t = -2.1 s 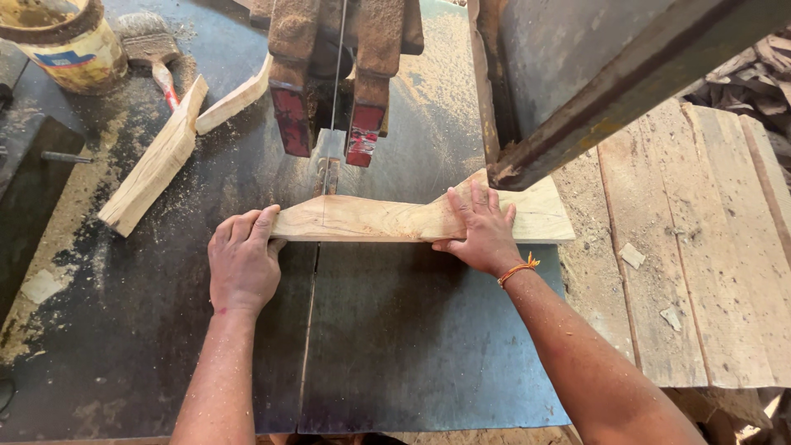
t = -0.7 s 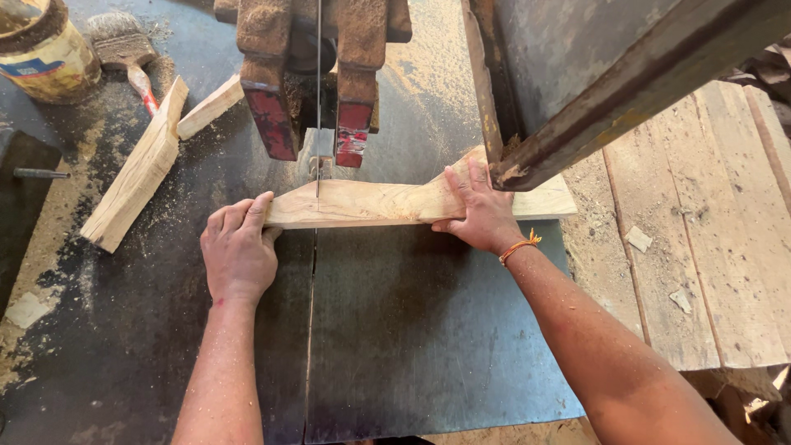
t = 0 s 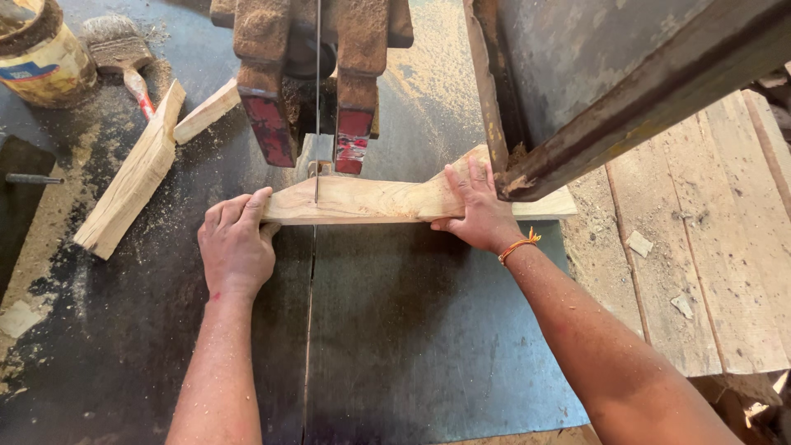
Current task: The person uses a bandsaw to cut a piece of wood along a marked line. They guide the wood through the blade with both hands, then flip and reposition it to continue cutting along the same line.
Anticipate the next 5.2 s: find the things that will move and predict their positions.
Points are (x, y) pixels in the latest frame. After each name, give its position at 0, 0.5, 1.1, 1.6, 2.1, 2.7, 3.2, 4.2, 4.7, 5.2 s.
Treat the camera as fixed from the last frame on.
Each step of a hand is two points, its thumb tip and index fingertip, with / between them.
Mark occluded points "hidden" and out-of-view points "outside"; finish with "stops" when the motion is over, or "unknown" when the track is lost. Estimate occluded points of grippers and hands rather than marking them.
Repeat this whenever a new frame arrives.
large shaped wooden board: (423, 201) (423, 197) (427, 193) (436, 186) (469, 189) (488, 290) (451, 341) (355, 424) (350, 419) (353, 407)
triangular wood offcut: hidden (292, 198) (293, 190) (282, 185) (267, 187) stops
left hand: (277, 226)/(266, 191) (275, 218)/(267, 183) (272, 209)/(266, 174) (259, 204)/(239, 165) (255, 264)/(194, 243) (315, 363)/(285, 339) (364, 416)/(330, 375) outside outside outside
right hand: (433, 231)/(448, 166) (432, 228)/(449, 165) (431, 224)/(452, 161) (429, 213)/(455, 155) (424, 215)/(466, 172) (490, 288)/(516, 258) (456, 344)/(482, 311) (374, 441)/(396, 388) (374, 422)/(390, 370) (376, 413)/(390, 363)

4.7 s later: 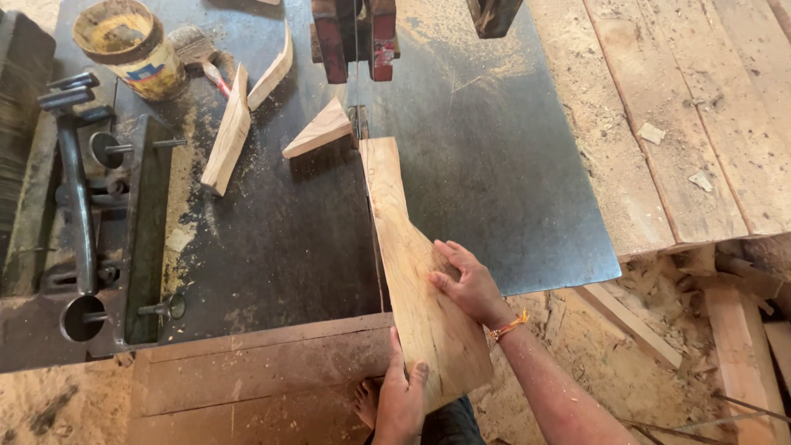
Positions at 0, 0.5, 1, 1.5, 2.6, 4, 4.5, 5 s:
large shaped wooden board: (414, 278) (415, 270) (415, 263) (417, 259) (421, 250) (405, 230) (401, 227) (405, 217)
left hand: (422, 360)/(391, 328) (424, 356)/(392, 323) (426, 350)/(392, 319) (429, 347)/(396, 316) (461, 377)/(402, 316) (439, 351)/(398, 301) (432, 352)/(390, 296) (436, 344)/(391, 289)
right hand: (432, 275)/(438, 241) (432, 270)/(438, 238) (431, 266)/(436, 234) (433, 263)/(438, 232) (439, 252)/(438, 224) (397, 264)/(426, 215) (390, 260)/(421, 213) (391, 254)/(422, 206)

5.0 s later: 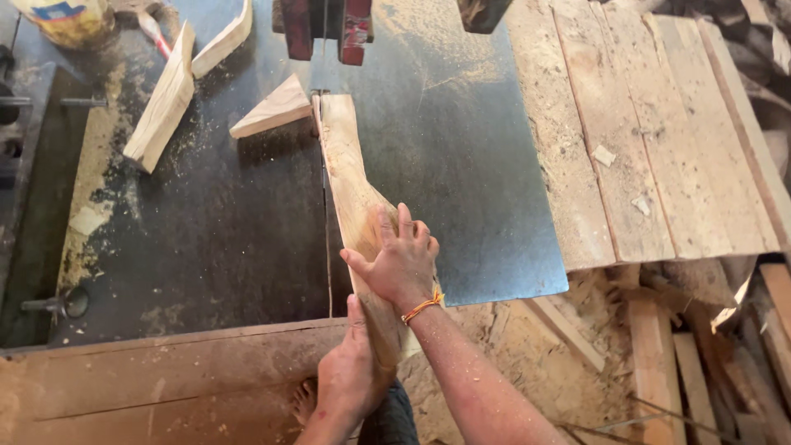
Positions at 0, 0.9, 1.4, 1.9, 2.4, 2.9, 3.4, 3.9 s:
large shaped wooden board: (363, 216) (357, 208) (354, 205) (353, 202) (354, 205) (357, 220) (360, 219) (360, 214)
left hand: (386, 355)/(342, 294) (383, 343)/(340, 282) (380, 342)/(337, 279) (374, 341)/(333, 277) (368, 343)/(330, 278) (355, 348)/(322, 282) (361, 350)/(332, 286) (372, 341)/(329, 277)
right hand: (346, 255)/(383, 206) (341, 242)/(378, 198) (339, 239)/(376, 195) (335, 234)/(373, 192) (344, 234)/(375, 190) (384, 239)/(403, 204) (385, 237)/(401, 204) (385, 231)/(402, 200)

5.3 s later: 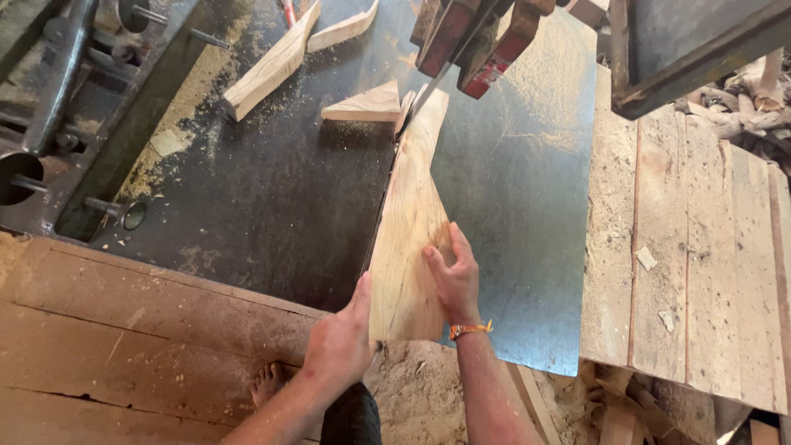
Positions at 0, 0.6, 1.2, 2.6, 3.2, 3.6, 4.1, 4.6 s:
large shaped wooden board: (412, 222) (412, 206) (416, 196) (410, 188) (411, 188) (407, 184) (408, 187) (417, 185)
left hand: (366, 342)/(357, 272) (362, 311)/(356, 252) (364, 298)/(358, 240) (352, 299)/(354, 233) (352, 290)/(351, 228) (351, 284)/(350, 226) (353, 282)/(349, 229) (360, 279)/(355, 226)
right hand: (427, 247)/(452, 226) (425, 229)/(451, 210) (426, 218)/(453, 200) (414, 225)/(452, 207) (414, 217)/(451, 202) unknown

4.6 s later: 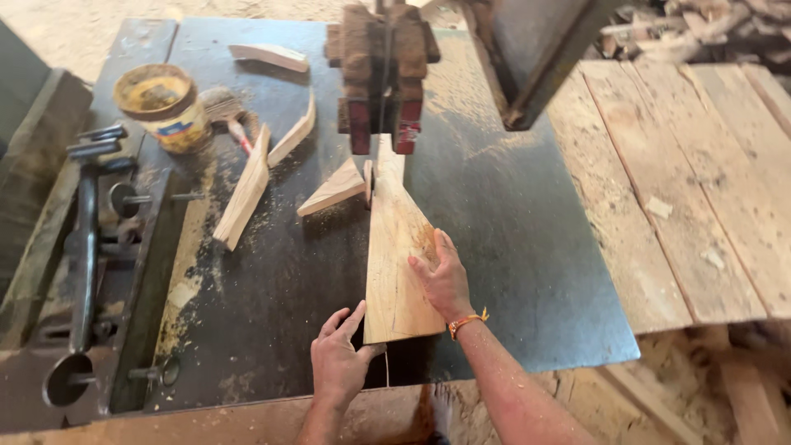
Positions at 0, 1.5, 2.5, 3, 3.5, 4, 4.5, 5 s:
large shaped wooden board: (399, 241) (390, 237) (387, 228) (386, 233) (381, 232) (379, 237) (378, 239) (376, 229)
left hand: (381, 347)/(359, 301) (356, 326)/(343, 288) (350, 310)/(344, 270) (344, 316)/(338, 274) (350, 326)/(338, 281) (341, 322)/(332, 281) (338, 320)/(329, 277) (338, 305)/(330, 264)
right hand: (411, 259)/(440, 231) (404, 243)/(435, 223) (400, 230)/(427, 212) (400, 237)/(425, 220) (401, 244)/(426, 226) (400, 242)/(425, 226) (401, 240)/(424, 224) (399, 227)/(423, 212)

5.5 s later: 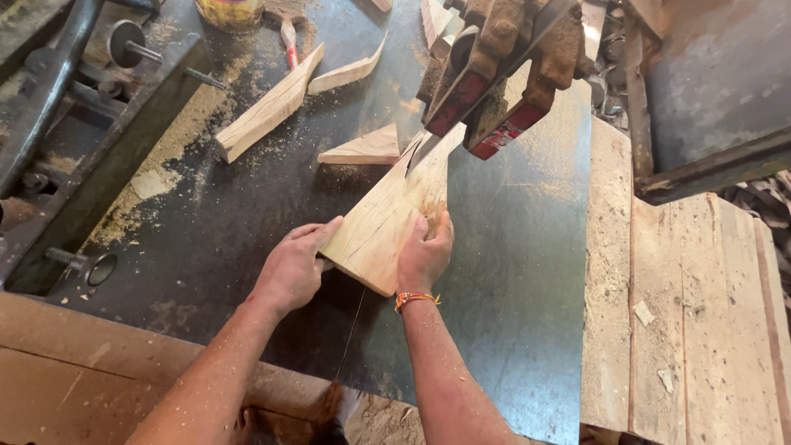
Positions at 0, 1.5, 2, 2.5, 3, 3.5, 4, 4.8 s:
large shaped wooden board: (398, 208) (401, 192) (406, 189) (397, 217) (396, 226) (405, 231) (401, 261) (386, 326)
left hand: (325, 264)/(338, 220) (332, 240)/(345, 196) (357, 241)/(345, 193) (340, 268)/(328, 235) (343, 289)/(324, 245) (386, 335)/(354, 247) (368, 388)/(336, 295) (295, 420)/(322, 323)
right hand: (424, 219)/(446, 215) (429, 195)/(449, 190) (430, 194)/(450, 188) (418, 234)/(441, 228) (417, 243)/(440, 232) (421, 251)/(442, 243) (410, 300)/(435, 286) (421, 378)/(439, 356)

